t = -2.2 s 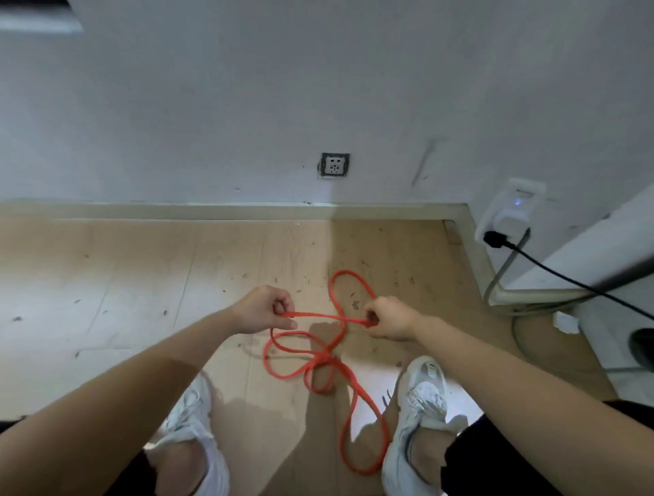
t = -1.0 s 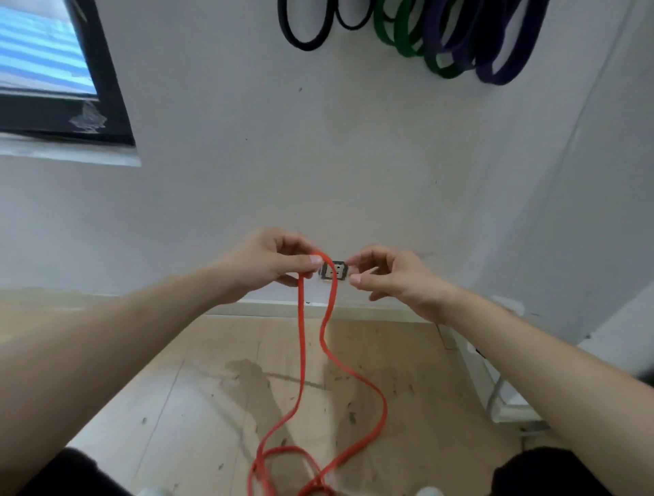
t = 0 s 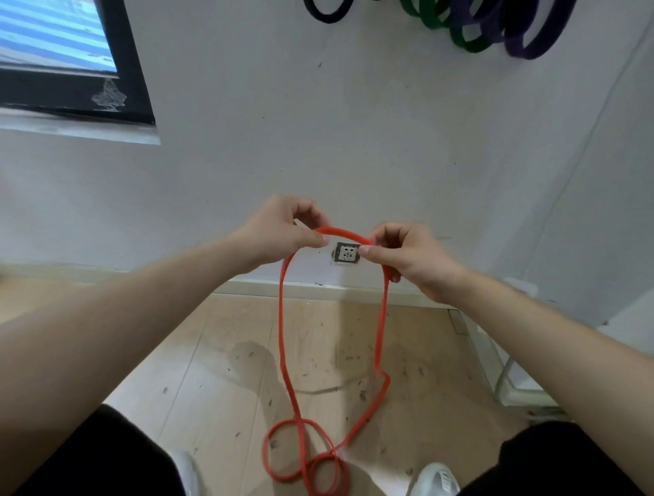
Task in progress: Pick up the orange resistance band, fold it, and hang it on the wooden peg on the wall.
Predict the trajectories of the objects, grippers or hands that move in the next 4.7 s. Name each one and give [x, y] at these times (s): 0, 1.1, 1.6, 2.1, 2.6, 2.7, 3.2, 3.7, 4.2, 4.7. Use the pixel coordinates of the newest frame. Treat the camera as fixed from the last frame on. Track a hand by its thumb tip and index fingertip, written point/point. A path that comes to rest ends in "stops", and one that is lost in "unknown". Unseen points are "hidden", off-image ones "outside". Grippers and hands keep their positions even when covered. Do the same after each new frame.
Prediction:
orange resistance band: [376, 363] [339, 339] [324, 330] [359, 331] [375, 333] [375, 333] [366, 320] [384, 309] [378, 311] [387, 278]
left hand: [327, 241]/[328, 232] [352, 223]/[361, 217] [334, 206]/[342, 204] [279, 193]/[287, 189] [354, 267]/[362, 257] [354, 259]/[359, 263] [330, 198]/[339, 195] [292, 236]/[298, 234] [354, 228]/[356, 225] [304, 169]/[308, 168]
right hand: [361, 250]/[366, 255] [364, 222]/[359, 230] [354, 233]/[344, 255] [361, 263]/[356, 280] [365, 246]/[366, 266] [365, 249]/[365, 267] [369, 244]/[362, 265] [386, 234]/[380, 251] [371, 231]/[360, 249] [386, 216]/[380, 233]

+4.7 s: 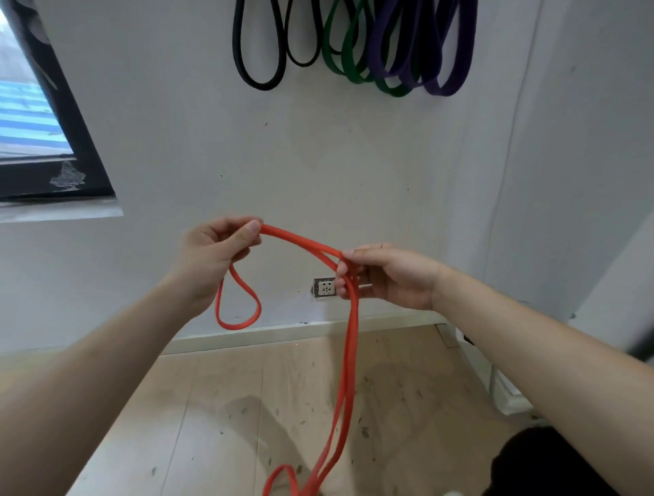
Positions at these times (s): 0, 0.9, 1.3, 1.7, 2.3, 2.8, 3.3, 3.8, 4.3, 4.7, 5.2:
orange resistance band: [353, 317] [356, 314] [359, 306] [349, 303] [326, 284] [332, 271] [331, 261] [327, 273] [322, 271] [310, 251] [313, 256]
left hand: [257, 227]/[261, 225] [325, 237]/[328, 230] [267, 235]/[274, 228] [315, 268]/[313, 260] [301, 228]/[305, 219] [243, 230]/[249, 227] [321, 300]/[321, 276] [322, 284]/[327, 272] [327, 282]/[327, 270] [283, 238]/[286, 229] [260, 260]/[266, 251]
right hand: [342, 256]/[338, 275] [345, 253]/[351, 281] [347, 262]/[349, 283] [334, 252]/[337, 274] [331, 271]/[332, 301] [348, 269]/[356, 293] [336, 249]/[344, 272] [327, 256]/[338, 284] [325, 256]/[336, 285] [340, 274]/[350, 305] [361, 262]/[372, 283]

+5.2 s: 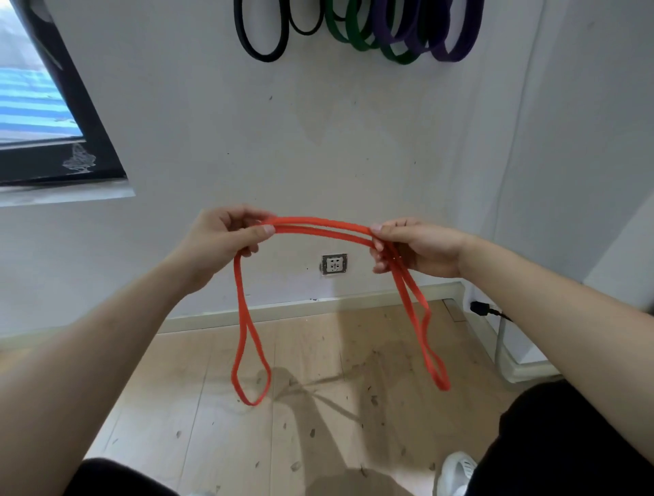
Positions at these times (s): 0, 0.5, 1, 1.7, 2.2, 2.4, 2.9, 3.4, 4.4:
orange resistance band: [322, 226] [322, 234] [296, 211] [318, 281] [287, 278] [264, 262] [262, 274] [255, 283] [278, 310]
left hand: [270, 232]/[275, 223] [330, 243]/[333, 229] [267, 203]/[271, 196] [340, 249]/[342, 235] [310, 222]/[313, 218] [275, 204]/[279, 201] [274, 213]/[278, 212] [262, 204]/[265, 206] [285, 224]/[287, 220]
right hand: [369, 231]/[380, 251] [337, 226]/[347, 249] [369, 247]/[379, 269] [347, 235]/[355, 253] [362, 247]/[367, 266] [367, 261]/[376, 278] [369, 260]/[366, 277] [400, 295]/[388, 297] [381, 238]/[374, 227]

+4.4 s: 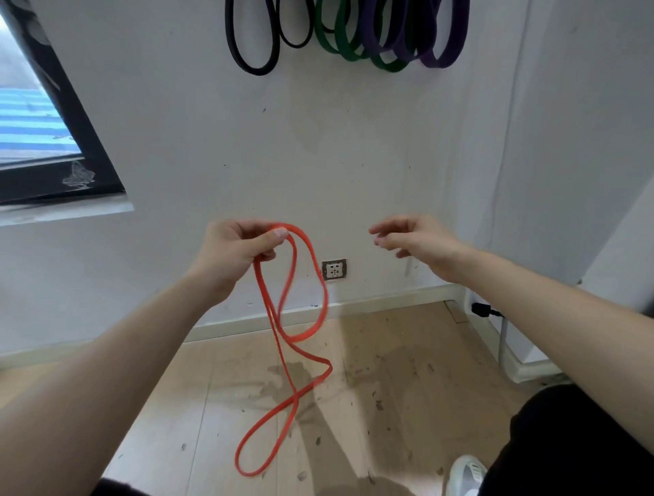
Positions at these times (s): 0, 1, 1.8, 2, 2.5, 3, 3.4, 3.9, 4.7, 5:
orange resistance band: [278, 319] [331, 264] [347, 198] [345, 211] [352, 182] [342, 206] [340, 230] [315, 258] [350, 250] [363, 285]
left hand: [282, 233]/[284, 230] [327, 306]/[326, 303] [328, 196]/[329, 193] [343, 213]/[344, 208] [336, 247]/[336, 239] [339, 211]/[342, 204] [335, 175]/[335, 164] [271, 121]/[272, 114] [241, 326]/[251, 314] [333, 275]/[331, 250]
right hand: [378, 243]/[371, 232] [403, 146]/[395, 153] [373, 295]/[366, 290] [344, 252]/[337, 238] [359, 188]/[359, 189] [350, 263]/[346, 257] [318, 280]/[310, 259] [307, 306]/[307, 304] [350, 260]/[354, 257] [352, 272]/[351, 257]

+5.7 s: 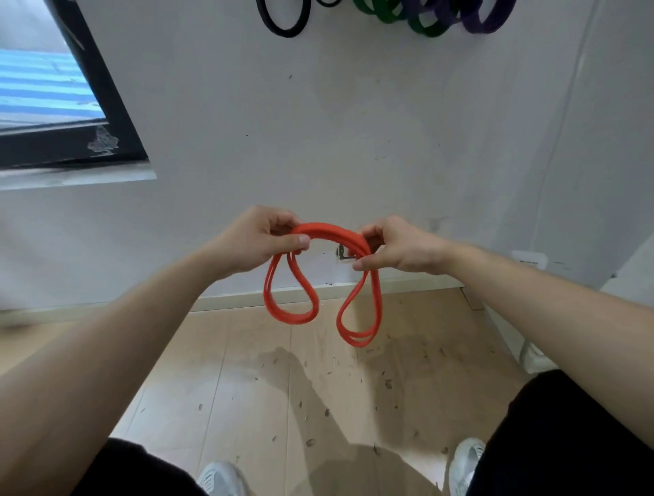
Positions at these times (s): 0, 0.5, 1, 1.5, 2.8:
orange resistance band: [332, 234] [302, 173] outside outside outside
left hand: [307, 240]/[309, 239] [278, 229]/[281, 219] outside outside outside
right hand: [353, 266]/[348, 256] [305, 179]/[301, 171] outside outside outside

